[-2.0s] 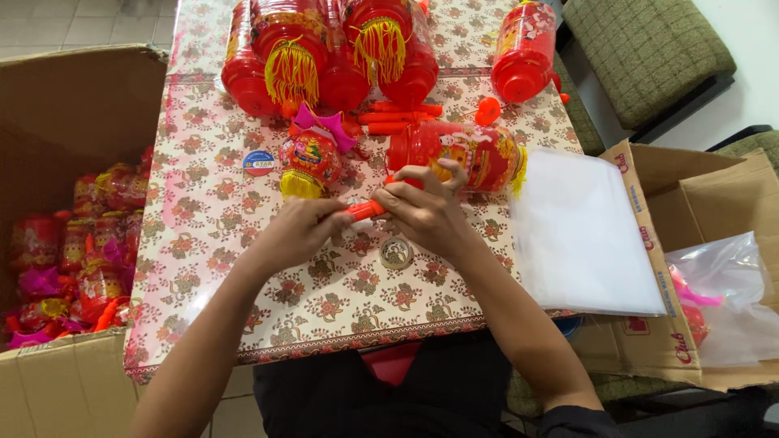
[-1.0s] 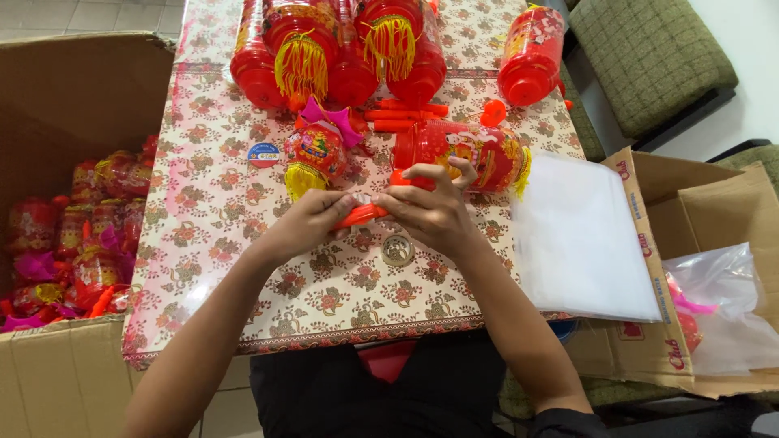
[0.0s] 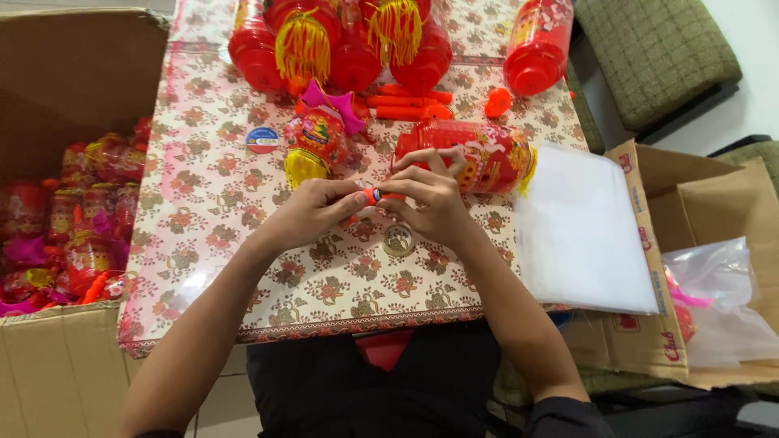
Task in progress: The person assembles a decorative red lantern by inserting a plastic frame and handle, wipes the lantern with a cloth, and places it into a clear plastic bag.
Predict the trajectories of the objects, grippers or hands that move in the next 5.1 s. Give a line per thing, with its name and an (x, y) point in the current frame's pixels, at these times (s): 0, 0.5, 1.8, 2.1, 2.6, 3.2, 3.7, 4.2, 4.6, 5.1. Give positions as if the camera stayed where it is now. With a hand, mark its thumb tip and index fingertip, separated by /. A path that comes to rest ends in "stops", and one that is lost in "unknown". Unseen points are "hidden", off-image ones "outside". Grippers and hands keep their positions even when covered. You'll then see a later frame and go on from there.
orange plastic lantern handle: (362, 202) (353, 181) (325, 145) (255, 108) (316, 187) (334, 193) (325, 208) (349, 193) (337, 199) (348, 194)
small orange handle cap: (354, 212) (341, 217) (341, 217) (341, 217) (339, 220) (368, 193) (371, 191) (373, 189) (363, 192) (366, 191)
blue and white battery: (375, 195) (403, 227) (393, 236) stops
blue and white battery: hidden hidden (415, 238) (403, 240) stops
left hand: (366, 195)/(368, 211) (353, 177)/(345, 214) (333, 148)/(338, 161) (255, 110)/(274, 118) (332, 202)/(333, 192) (334, 204)/(337, 186) (324, 192)/(316, 235) (328, 187)/(344, 201) (328, 191)/(344, 200) (330, 185)/(339, 193)
right hand: (376, 200)/(377, 187) (416, 222)/(418, 218) (429, 235)/(422, 225) (417, 237)/(416, 224) (339, 236)/(340, 212) (357, 201)/(354, 185) (353, 202)/(349, 203) (363, 200)/(365, 185) (358, 204)/(363, 199) (364, 201)/(370, 193)

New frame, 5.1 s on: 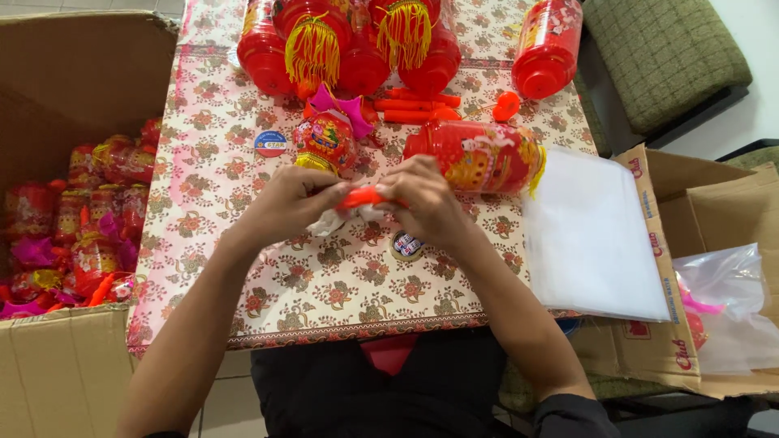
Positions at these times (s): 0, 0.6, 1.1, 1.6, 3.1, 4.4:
large red cylindrical lantern with yellow tassel: (476, 157) (476, 157) (476, 157) (476, 157) (476, 157) (515, 166)
orange plastic lantern handle: (359, 197) (358, 196) (360, 200) (350, 204) (356, 178) (345, 150)
small orange handle cap: (378, 195) (381, 194) (380, 199) (376, 202) (391, 182) (368, 134)
left hand: (342, 189)/(351, 196) (341, 194)/(353, 194) (345, 197)/(351, 204) (342, 190)/(345, 217) (324, 156)/(336, 180) (339, 174)/(335, 154)
right hand: (375, 205)/(381, 196) (367, 210)/(373, 184) (370, 209)/(376, 187) (378, 204)/(377, 193) (388, 189)/(396, 170) (438, 205)/(466, 113)

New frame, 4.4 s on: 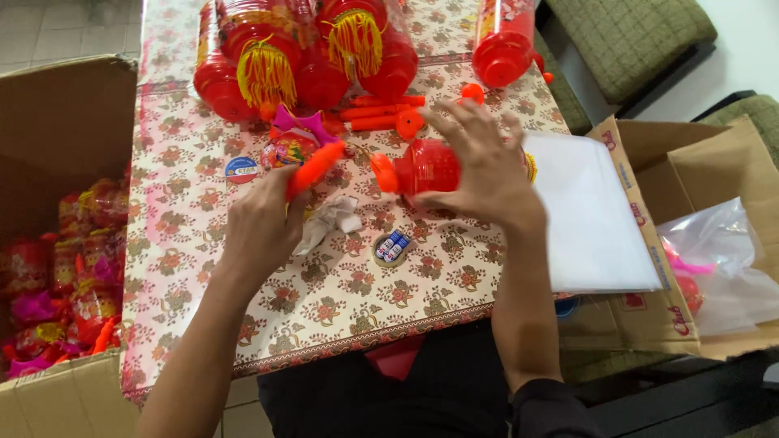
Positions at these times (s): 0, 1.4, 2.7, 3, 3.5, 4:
large red cylindrical lantern with yellow tassel: (453, 170) (216, 158) (242, 169) (272, 178) (243, 184) (275, 182)
orange plastic lantern handle: (312, 170) (126, 139) (164, 146) (198, 136) (187, 163) (208, 149)
small orange handle cap: (333, 151) (90, 123) (139, 131) (182, 123) (185, 124) (188, 126)
white wiping cloth: (329, 221) hidden (299, 205) (306, 214) (320, 191) (304, 199)
left hand: (309, 195)/(302, 176) (180, 174)/(199, 121) (227, 162)/(226, 124) (214, 164)/(272, 149) (198, 178)/(262, 158) (229, 206)/(247, 146)
right hand: (407, 213)/(421, 118) (344, 227)/(346, 216) (323, 205)/(324, 208) (327, 218)/(323, 205) (343, 195)/(347, 195) (334, 221)/(323, 209)

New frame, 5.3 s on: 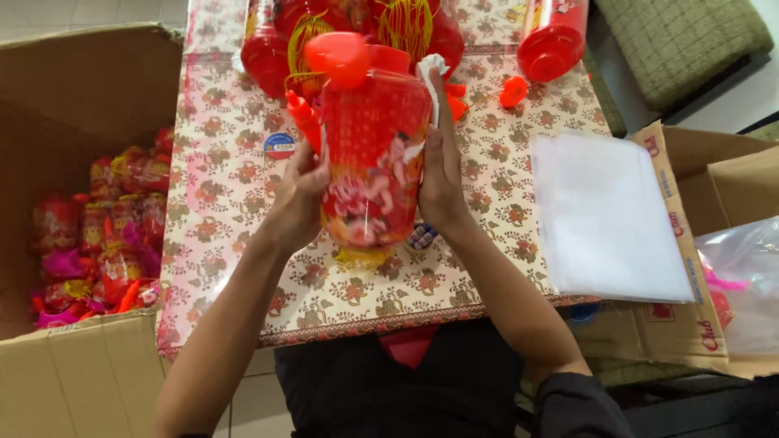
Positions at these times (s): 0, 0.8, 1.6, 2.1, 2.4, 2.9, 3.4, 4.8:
large red cylindrical lantern with yellow tassel: (372, 156) (355, 183) (277, 130) (379, 164) (325, 149) (366, 173) (300, 142) (357, 163)
orange plastic lantern handle: (306, 120) hidden (205, 109) (315, 131) (259, 122) (301, 123) (228, 106) (291, 115)
small orange handle cap: (295, 102) hidden (195, 101) (303, 115) (245, 111) hidden hidden (278, 99)
white wiping cloth: (431, 80) (407, 98) (332, 167) (433, 87) (370, 114) (412, 90) (361, 134) (413, 149)
left hand: (332, 171)/(338, 125) (307, 168)/(360, 140) (266, 145)/(310, 119) (324, 153)/(346, 143) (293, 143)/(323, 128) (316, 161)/(367, 151) (320, 168)/(335, 125) (319, 148)/(343, 125)
right hand: (432, 128)/(436, 73) (415, 148)/(417, 87) (360, 224)/(329, 188) (430, 145)/(426, 75) (372, 193)/(364, 144) (427, 132)/(419, 83) (366, 186)/(361, 133) (570, 212)/(564, 188)

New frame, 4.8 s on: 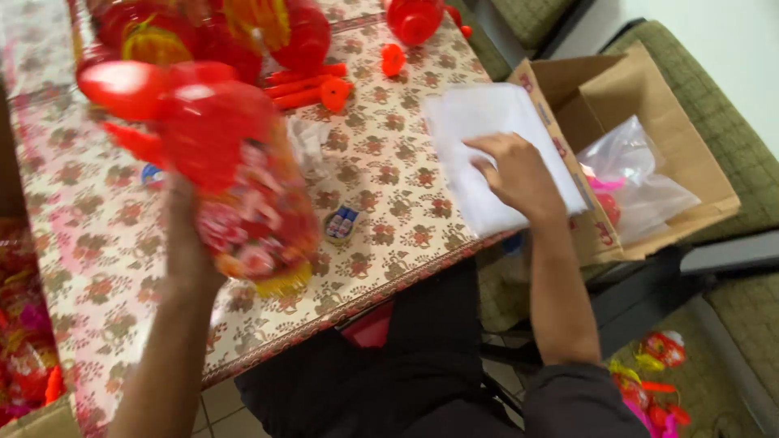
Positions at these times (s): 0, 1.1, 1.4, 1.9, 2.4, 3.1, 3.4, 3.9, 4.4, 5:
large red cylindrical lantern with yellow tassel: (237, 176) (542, 156) (537, 157) (491, 92) (284, 135) (261, 219) (286, 220) (371, 204) (356, 157) (362, 148)
orange plastic lantern handle: (139, 145) (487, 151) (482, 153) (416, 84) (197, 145) (197, 300) (260, 292) (356, 279) (355, 221) (330, 187)
small orange handle cap: (114, 131) (474, 138) (470, 139) hidden hidden hidden hidden hidden hidden hidden
clear plastic bag: (499, 156) (593, 114) (643, 137) (623, 108) (410, 148) (409, 168) (411, 178) (443, 194) (440, 138) (473, 144)
left hand: (181, 173)/(211, 139) (523, 140)/(510, 137) (533, 137)/(484, 156) (452, 81)/(487, 70) (219, 138)/(281, 108) (247, 268)/(213, 252) (332, 240)/(274, 240) (412, 252)/(306, 217) (390, 206)/(318, 185) (384, 163)/(298, 156)
right hand: (470, 165)/(460, 144) (655, 109)/(646, 104) (699, 98)/(692, 92) (667, 85)/(641, 79) (392, 162)/(403, 126) (346, 200)/(363, 190) (361, 175)/(361, 171) (383, 133)/(394, 142) (400, 364)/(393, 353) (490, 256)/(475, 253)

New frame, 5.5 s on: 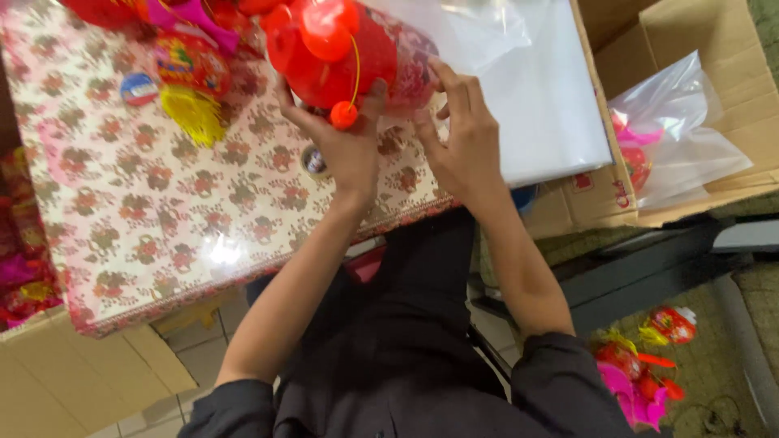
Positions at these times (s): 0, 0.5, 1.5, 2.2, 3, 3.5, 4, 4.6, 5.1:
large red cylindrical lantern with yellow tassel: (351, 61) (339, 50) (391, 37) outside (520, 18) (540, 17) (523, 55) (533, 48) (533, 43)
orange plastic lantern handle: (344, 116) (350, 88) (425, 58) (447, 58) (484, 57) (454, 78) (462, 108) (469, 99) (467, 90)
clear plastic bag: (456, 36) (454, 9) (509, 25) (545, 36) (549, 15) (581, 2) (570, 30) (574, 24) (569, 8)
left hand: (376, 89)/(283, 74) (380, 67)/(293, 74) (407, 112)/(331, 42) (453, 83)/outside outside outside (509, 7)/outside outside outside
right hand: (422, 109)/(438, 66) (415, 72)/(422, 85) (472, 69)/(462, 77) (494, 23)/(488, 43) outside outside outside outside/(653, 18) outside

